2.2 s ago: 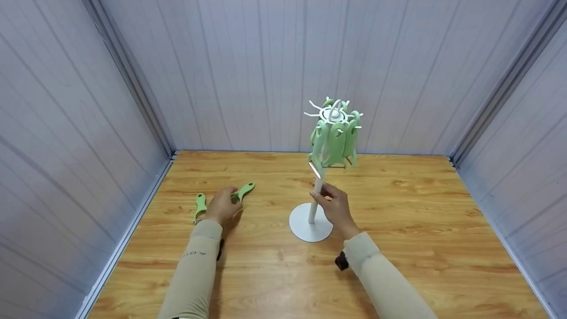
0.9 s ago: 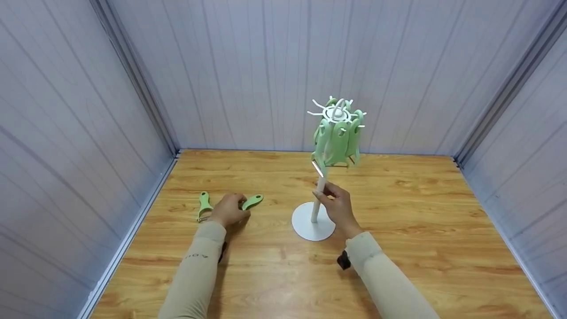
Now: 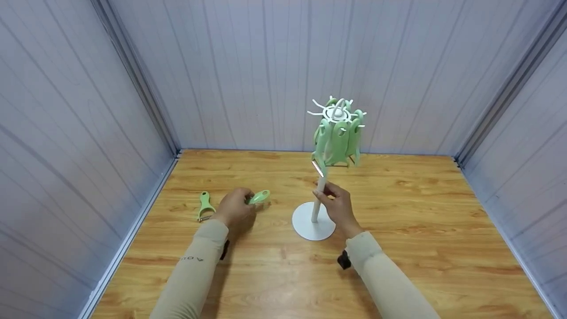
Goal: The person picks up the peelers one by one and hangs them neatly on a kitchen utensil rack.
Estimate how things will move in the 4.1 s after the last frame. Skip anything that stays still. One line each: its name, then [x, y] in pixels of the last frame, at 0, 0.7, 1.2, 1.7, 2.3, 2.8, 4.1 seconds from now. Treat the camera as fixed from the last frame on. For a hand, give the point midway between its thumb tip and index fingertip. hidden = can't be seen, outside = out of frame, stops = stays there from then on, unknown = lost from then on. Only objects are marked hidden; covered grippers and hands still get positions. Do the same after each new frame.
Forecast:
light green peeler: [257, 198] [257, 183] [260, 179] [263, 170] [271, 156] [278, 147] [299, 125]
left hand: [252, 199] [253, 185] [258, 181] [261, 173] [269, 160] [275, 151] [297, 130]

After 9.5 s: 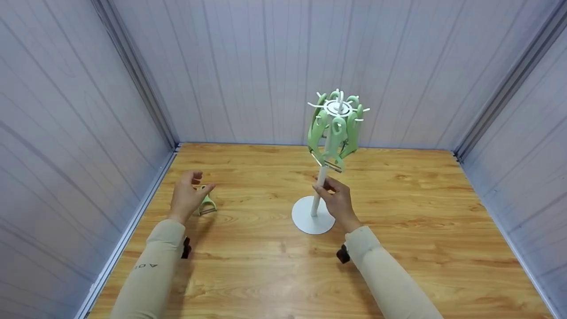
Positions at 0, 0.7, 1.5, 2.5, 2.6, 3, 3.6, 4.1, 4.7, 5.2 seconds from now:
light green peeler: [206, 201] [205, 197] [205, 196] [209, 192] [212, 188] [219, 179] [225, 172] [235, 164] [252, 153] [261, 142]
left hand: [206, 178] [206, 186] [204, 191] [205, 193] [210, 190] [216, 180] [223, 173] [234, 166] [250, 155] [258, 144]

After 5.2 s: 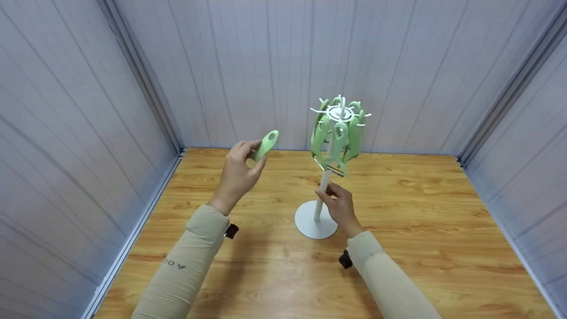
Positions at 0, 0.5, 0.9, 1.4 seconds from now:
light green peeler: [265, 146] [278, 132] [286, 125] [300, 119]
left hand: [262, 149] [274, 135] [282, 127] [294, 123]

